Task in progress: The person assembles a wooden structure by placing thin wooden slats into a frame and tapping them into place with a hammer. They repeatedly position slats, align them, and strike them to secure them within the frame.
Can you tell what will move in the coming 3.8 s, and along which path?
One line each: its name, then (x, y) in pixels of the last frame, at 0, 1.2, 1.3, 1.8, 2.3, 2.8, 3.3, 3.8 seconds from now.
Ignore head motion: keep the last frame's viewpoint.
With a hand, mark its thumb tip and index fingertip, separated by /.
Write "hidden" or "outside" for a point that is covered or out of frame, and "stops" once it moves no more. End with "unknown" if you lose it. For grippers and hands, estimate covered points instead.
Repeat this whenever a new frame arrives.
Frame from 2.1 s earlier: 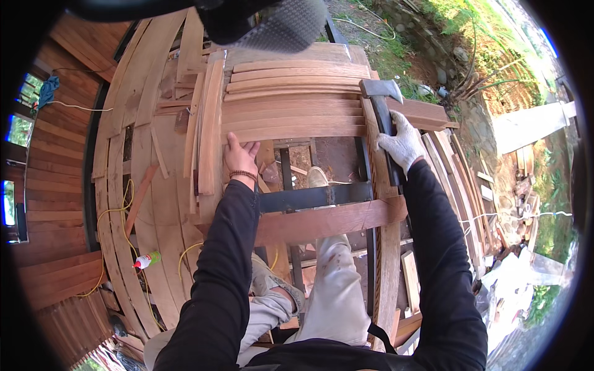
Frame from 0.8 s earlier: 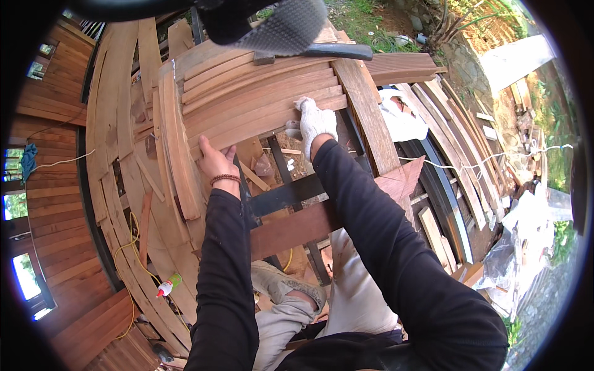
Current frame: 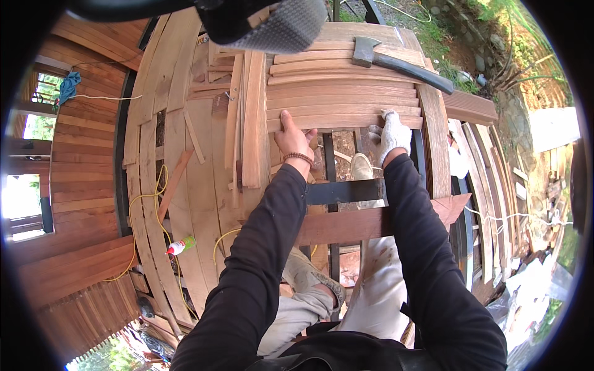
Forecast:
thin wooden slat: hidden (243, 112) (239, 112) (244, 102) (253, 122) (404, 312) (328, 352) outside
left hand: (282, 107)/(292, 111) (256, 147)/(250, 146) (244, 147)/(236, 147) (259, 146)/(249, 147) (274, 156)/(275, 156) (348, 345)/(347, 337) outside outside
right hand: (388, 107)/(381, 114) (432, 246)/(458, 226) (423, 256)/(449, 237) (420, 253)/(444, 233) (424, 250)/(447, 234) (411, 316)/(394, 291) (323, 370)/(313, 363) outside

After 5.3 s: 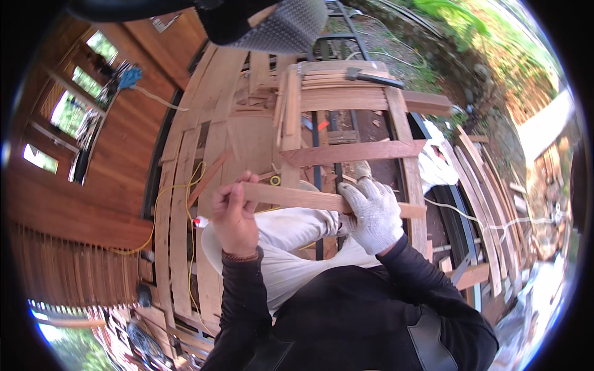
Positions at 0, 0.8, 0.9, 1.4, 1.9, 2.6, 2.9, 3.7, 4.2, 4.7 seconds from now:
thin wooden slat: (325, 200) (344, 176) (354, 174) (355, 176) (367, 148) (346, 125) stops
left hand: (235, 188)/(234, 183) (287, 206)/(283, 189) (313, 221)/(314, 212) (262, 198)/(263, 193) (304, 150)/(302, 138) (318, 115)/(318, 118) (322, 116)/(323, 119) (319, 118)/(319, 122) (317, 118)/(318, 121) (342, 124)/(344, 112)
right hand: (342, 215)/(343, 189) (333, 200)/(326, 193) (348, 187)/(337, 181) (405, 173)/(397, 161) (428, 150)/(429, 146) (386, 119)/(392, 116) (389, 123)/(399, 117) (385, 123)/(393, 120) (383, 123)/(395, 116) (378, 124)/(394, 117)

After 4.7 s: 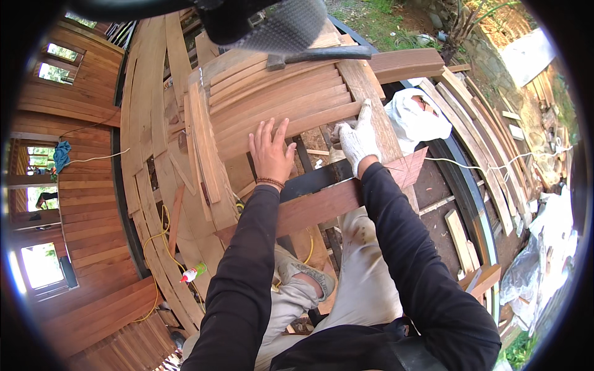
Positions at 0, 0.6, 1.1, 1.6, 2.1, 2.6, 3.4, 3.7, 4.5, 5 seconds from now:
black-handled hatchet: (316, 55) (322, 43) (317, 133) (304, 273) (303, 284) (303, 280) (301, 285) (302, 279) (300, 286) (299, 283)
thin wooden slat: (295, 127) (282, 126) (283, 116) stops
left hand: (288, 141)/(285, 122) (295, 162)/(285, 146) (217, 298)/(201, 284) (215, 341)/(200, 327) (200, 331)/(200, 316) (196, 330)/(200, 315) (191, 327)/(198, 312) (189, 329)/(196, 313) (186, 332)/(194, 315) (185, 332)/(192, 316)
right hand: (344, 127)/(367, 104) (355, 57)/(339, 35) (334, 83)/(334, 77) (309, 281)/(305, 272) (297, 295)/(292, 281) (295, 297)/(295, 274) (292, 303)/(294, 281) (295, 298)/(293, 275) (294, 304)/(295, 285) (293, 303)/(289, 277)

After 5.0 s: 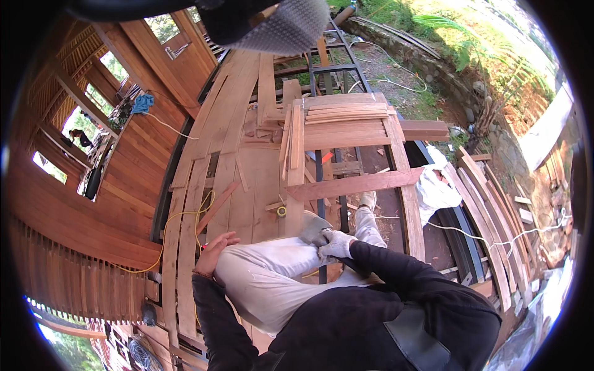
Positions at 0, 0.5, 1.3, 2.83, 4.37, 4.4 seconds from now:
black-handled hatchet: (329, 244) (351, 234) (410, 170) (403, 163) (408, 153) (409, 151)
left hand: (224, 239)/(234, 234) (276, 223)/(273, 209) (362, 155)/(359, 139) (360, 155)/(363, 142) (369, 150)/(368, 141) (369, 150)/(368, 141)
right hand: (321, 255)/(321, 242) (349, 255)/(345, 243) (404, 176)/(407, 175) (399, 165)/(402, 165) (404, 156)/(405, 157) (404, 155)/(405, 156)

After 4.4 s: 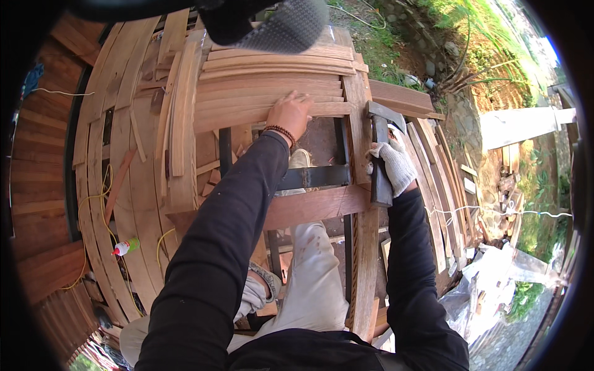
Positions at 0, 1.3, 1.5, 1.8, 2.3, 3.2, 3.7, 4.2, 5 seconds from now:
black-handled hatchet: (381, 144) (377, 166) (381, 209) (376, 216) (391, 152) (373, 143) (380, 134) (387, 118) (376, 107)
left hand: (308, 118)/(309, 101) (309, 116)/(310, 100) (304, 111)/(308, 97) (303, 114)/(310, 103) (299, 106)/(307, 98) (306, 105)/(308, 102) (307, 109)/(306, 103) (324, 112)/(322, 100) (322, 112)/(321, 100)
right hand: (372, 149)/(373, 149) (370, 179)/(371, 162) (372, 227)/(376, 206) (364, 235)/(369, 217) (380, 161)/(383, 154) (375, 143)/(378, 135) (371, 136)/(371, 135) (384, 139)/(386, 113) (383, 129)/(377, 99)

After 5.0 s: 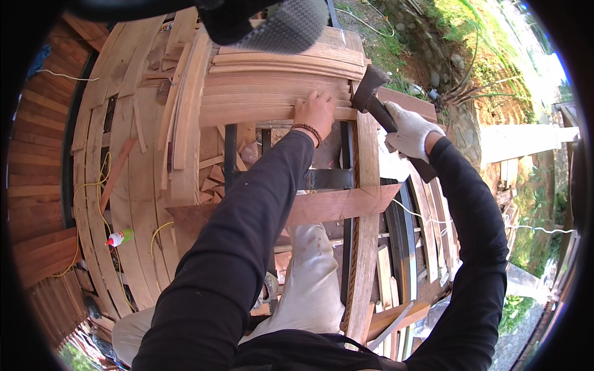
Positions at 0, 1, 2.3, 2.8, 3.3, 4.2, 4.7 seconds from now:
black-handled hatchet: (385, 117) (382, 145) (389, 133) (376, 104) (389, 96) (374, 123) (374, 119)
right hand: (391, 140)/(386, 109) (358, 163)/(391, 137) (371, 150)/(387, 126) (393, 123)/(388, 104) (396, 120)/(389, 98) (390, 148)/(382, 115) (389, 142)/(381, 111)

